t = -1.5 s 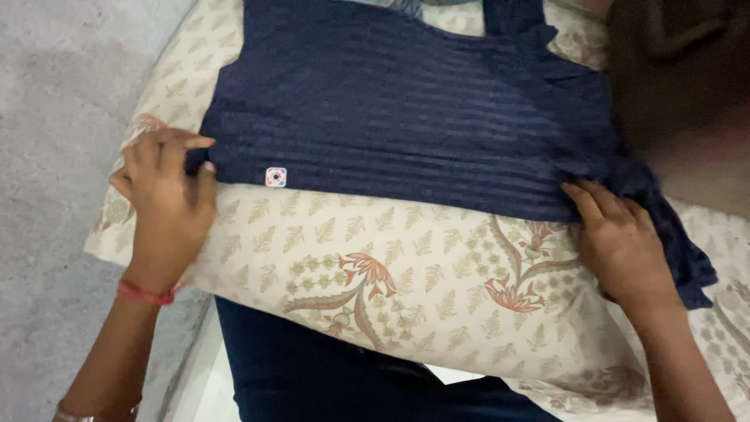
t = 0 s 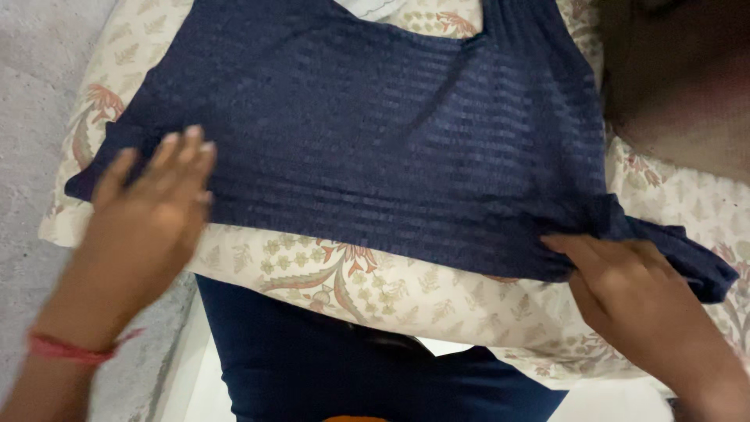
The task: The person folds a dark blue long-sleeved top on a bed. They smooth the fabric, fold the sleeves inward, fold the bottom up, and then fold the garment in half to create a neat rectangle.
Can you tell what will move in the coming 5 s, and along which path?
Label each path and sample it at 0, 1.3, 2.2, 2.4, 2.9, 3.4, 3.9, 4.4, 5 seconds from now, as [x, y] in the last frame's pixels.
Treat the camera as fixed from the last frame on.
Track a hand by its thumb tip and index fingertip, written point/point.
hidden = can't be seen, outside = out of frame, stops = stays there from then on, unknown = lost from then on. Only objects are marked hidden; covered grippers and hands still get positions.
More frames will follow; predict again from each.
dark blue long-sleeved top: [375, 141] [396, 146] [422, 167] [417, 173] [445, 179] [459, 172] [443, 168] [421, 169] [415, 158]
left hand: [206, 201]/[214, 152] [632, 253]/[651, 182] [549, 129]/[514, 117] [575, 146]/[520, 99] [608, 276]/[632, 251] [644, 276]/[663, 253] [632, 298]/[641, 274] [624, 311]/[639, 275] [591, 187]/[583, 147]
right hand: [573, 275]/[552, 236] [728, 270]/outside [668, 289]/[654, 245] [621, 310]/[640, 244] [675, 309]/[674, 271] [660, 284]/[680, 282] [677, 264]/[705, 245] [692, 258]/[723, 243] [635, 212]/[647, 208]

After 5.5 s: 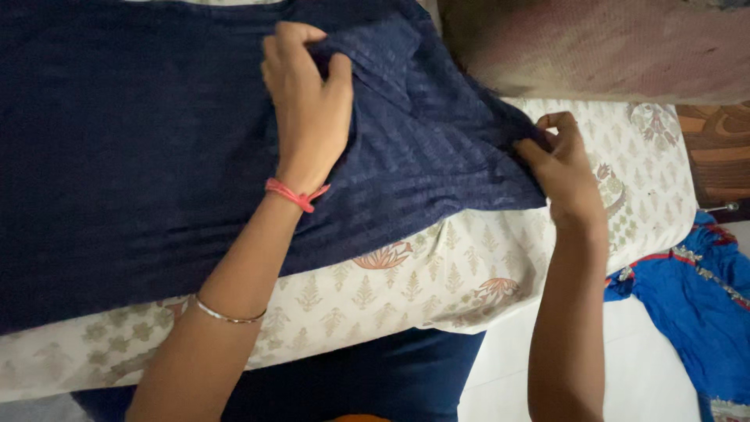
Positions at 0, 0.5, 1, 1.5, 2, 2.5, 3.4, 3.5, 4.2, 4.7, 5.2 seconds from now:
dark blue long-sleeved top: [211, 147] [200, 152] [185, 152] [171, 171] [147, 188] [180, 190] [211, 164] [219, 170] [255, 174] [242, 174] [225, 175]
left hand: [342, 58]/[322, 36] [406, 90]/[395, 59] [203, 223]/[188, 141] outside outside outside [364, 151]/[321, 148] [388, 140]/[323, 120] [358, 108]/[321, 24] [361, 94]/[346, 54] [366, 91]/[351, 65]
right hand: [515, 144]/[532, 129] [479, 181]/[498, 173] [463, 246]/[477, 182] [488, 231]/[448, 188] [502, 293]/[448, 252] [409, 240]/[421, 194] [543, 200]/[512, 208] [541, 210]/[510, 218] [547, 235]/[538, 230] [515, 259]/[523, 249] [435, 231]/[456, 172]

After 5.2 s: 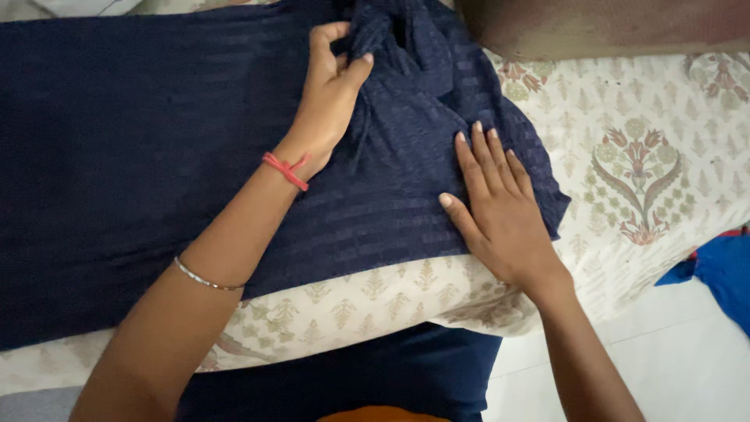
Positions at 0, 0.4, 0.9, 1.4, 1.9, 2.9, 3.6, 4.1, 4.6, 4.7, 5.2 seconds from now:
dark blue long-sleeved top: [234, 152] [221, 152] [224, 156] [218, 161] [243, 160] [247, 152] [197, 168] [194, 165] [186, 166] [187, 163] [200, 175]
left hand: [367, 58]/[351, 35] [363, 52]/[364, 37] [373, 70]/[357, 40] [370, 45]/[350, 32] outside/[314, 1] [174, 13]/outside outside outside outside outside outside
right hand: [443, 194]/[463, 131] [455, 97]/[477, 75] unknown

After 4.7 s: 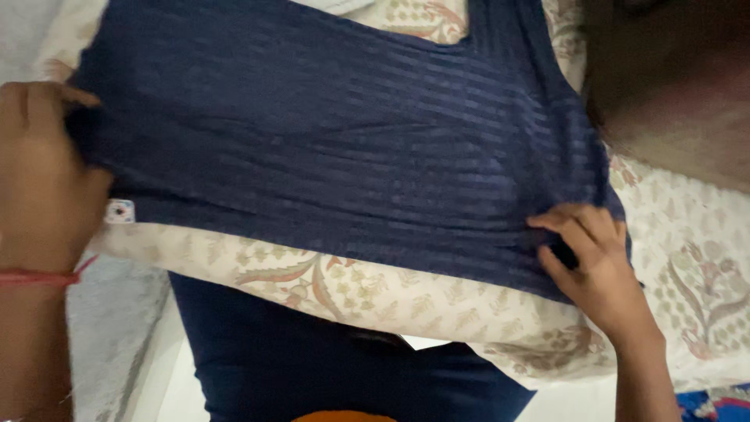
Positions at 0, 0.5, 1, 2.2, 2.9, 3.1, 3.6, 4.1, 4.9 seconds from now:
dark blue long-sleeved top: [352, 141] [355, 154] [345, 146] [371, 149] [362, 153] [360, 148] [357, 141] [357, 144] [357, 148]
left hand: [78, 166]/[85, 109] [62, 147]/[65, 103] [97, 126]/[58, 99] [229, 138]/[199, 104] [498, 262]/[494, 193] [490, 255]/[493, 192] [410, 228]/[416, 177] [167, 152]/[130, 96] [202, 15]/outside
right hand: [547, 253]/[540, 225] [546, 275]/[555, 263] [498, 171]/[500, 164] [578, 259]/[574, 219] [618, 272]/[610, 245] [548, 250]/[545, 217] [482, 236]/[492, 195] [469, 235]/[479, 197] [466, 80]/[460, 38]

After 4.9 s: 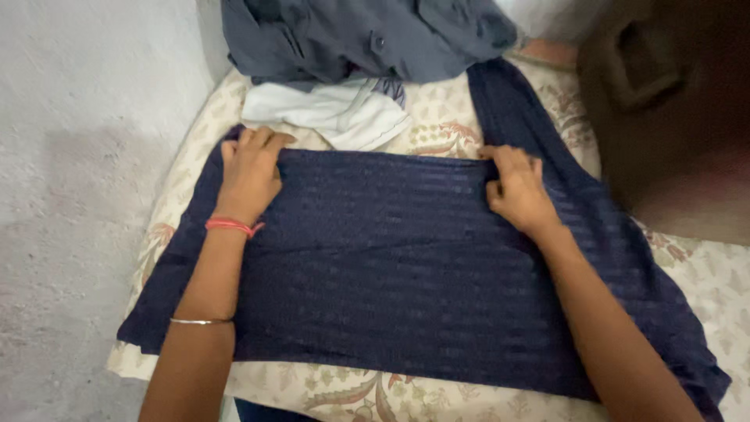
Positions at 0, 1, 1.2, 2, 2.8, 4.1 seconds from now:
dark blue long-sleeved top: [404, 258] [408, 290] [405, 274] [429, 298] [415, 300] [431, 292]
left hand: [272, 171]/[290, 142] [245, 153]/[247, 142] [244, 162]/[249, 151] [206, 209]/[206, 194] [331, 242]/[319, 207] [591, 168]/[548, 165]
right hand: [494, 186]/[482, 155] [469, 223]/[471, 207] [477, 210]/[486, 192] [434, 266]/[449, 265] [418, 277]/[423, 270] [571, 291]/[555, 263]

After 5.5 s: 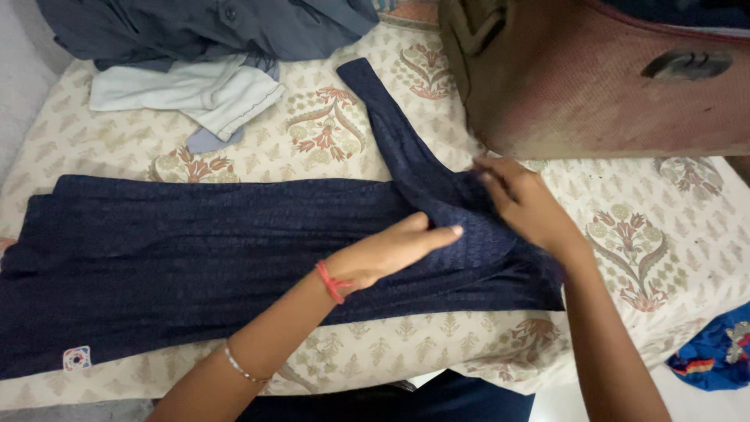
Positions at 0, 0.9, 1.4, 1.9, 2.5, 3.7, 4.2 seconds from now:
dark blue long-sleeved top: [305, 252] [311, 255] [314, 251] [283, 259] [270, 262] [269, 265] [284, 261]
left hand: [458, 233]/[440, 248] [380, 62]/[386, 66] [275, 5]/outside [53, 151]/[10, 137] [57, 186]/[42, 182] outside [268, 254]/[254, 207]
right hand: [490, 182]/[481, 164] [463, 199]/[464, 186] [461, 217]/[457, 203] [472, 198]/[473, 205] [371, 275]/[374, 238] [466, 205]/[455, 192] [403, 233]/[426, 183]

